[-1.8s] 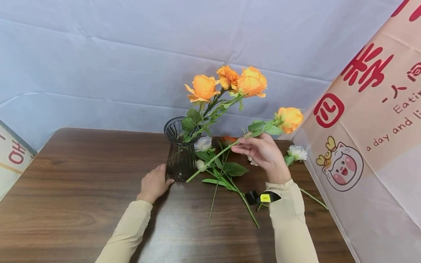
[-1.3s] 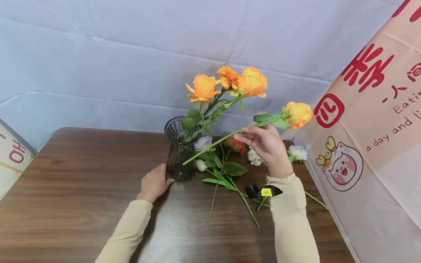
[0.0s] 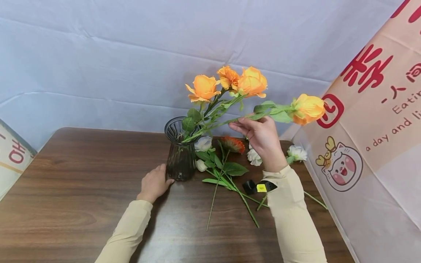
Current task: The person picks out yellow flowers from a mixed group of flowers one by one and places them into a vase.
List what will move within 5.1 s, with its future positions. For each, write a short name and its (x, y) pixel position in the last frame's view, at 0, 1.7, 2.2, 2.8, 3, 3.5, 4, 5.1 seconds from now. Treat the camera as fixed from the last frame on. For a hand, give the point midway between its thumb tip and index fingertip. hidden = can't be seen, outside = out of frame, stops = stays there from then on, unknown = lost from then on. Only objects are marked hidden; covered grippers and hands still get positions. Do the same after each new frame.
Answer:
yellow-orange rose: (307, 110) (296, 102) (291, 103) (282, 102) (279, 101) (274, 101) (270, 100) (263, 101)
right hand: (244, 118) (230, 123) (226, 124) (219, 127) (218, 127) (215, 128) (212, 130) (209, 132)

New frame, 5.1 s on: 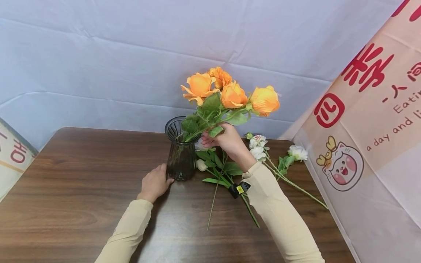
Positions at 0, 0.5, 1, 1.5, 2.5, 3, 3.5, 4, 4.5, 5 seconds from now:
right hand: (208, 131) (212, 131) (220, 138) (224, 154) (225, 175) (224, 177) (224, 178) (224, 178) (225, 178) (228, 179)

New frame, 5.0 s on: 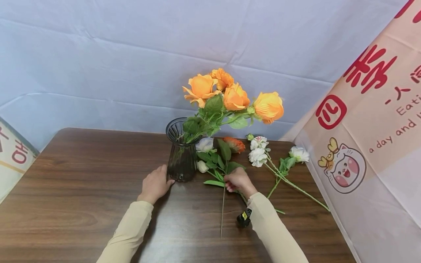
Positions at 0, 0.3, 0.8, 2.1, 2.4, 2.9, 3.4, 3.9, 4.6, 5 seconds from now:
dark orange sunflower: (232, 146) (230, 146) (232, 147) (243, 143) (247, 142) (255, 142) (270, 142) (277, 142) (286, 139) (291, 133)
right hand: (229, 181) (231, 181) (231, 181) (237, 179) (239, 177) (242, 175) (246, 174) (249, 169) (252, 163) (254, 154)

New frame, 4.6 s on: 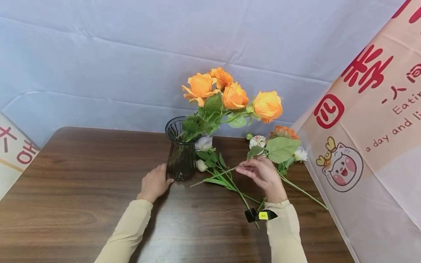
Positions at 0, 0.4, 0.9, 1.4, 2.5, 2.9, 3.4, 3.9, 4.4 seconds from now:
dark orange sunflower: (284, 138) (290, 131) (294, 125) (299, 118) (304, 110) (305, 105) (303, 101) (298, 95) (287, 93)
right hand: (250, 162) (252, 153) (252, 145) (257, 137) (249, 125) (241, 123) (235, 123) (232, 124) (226, 125)

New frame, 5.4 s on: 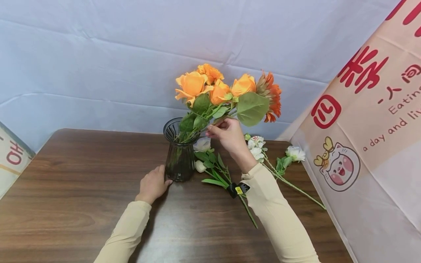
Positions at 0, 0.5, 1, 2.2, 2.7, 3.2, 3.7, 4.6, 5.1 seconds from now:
dark orange sunflower: (266, 97) (261, 97) (257, 97) (242, 99) (240, 100) (241, 102) stops
right hand: (213, 127) (211, 128) (209, 129) (204, 133) (206, 135) (209, 137) (211, 139) (219, 145) unknown

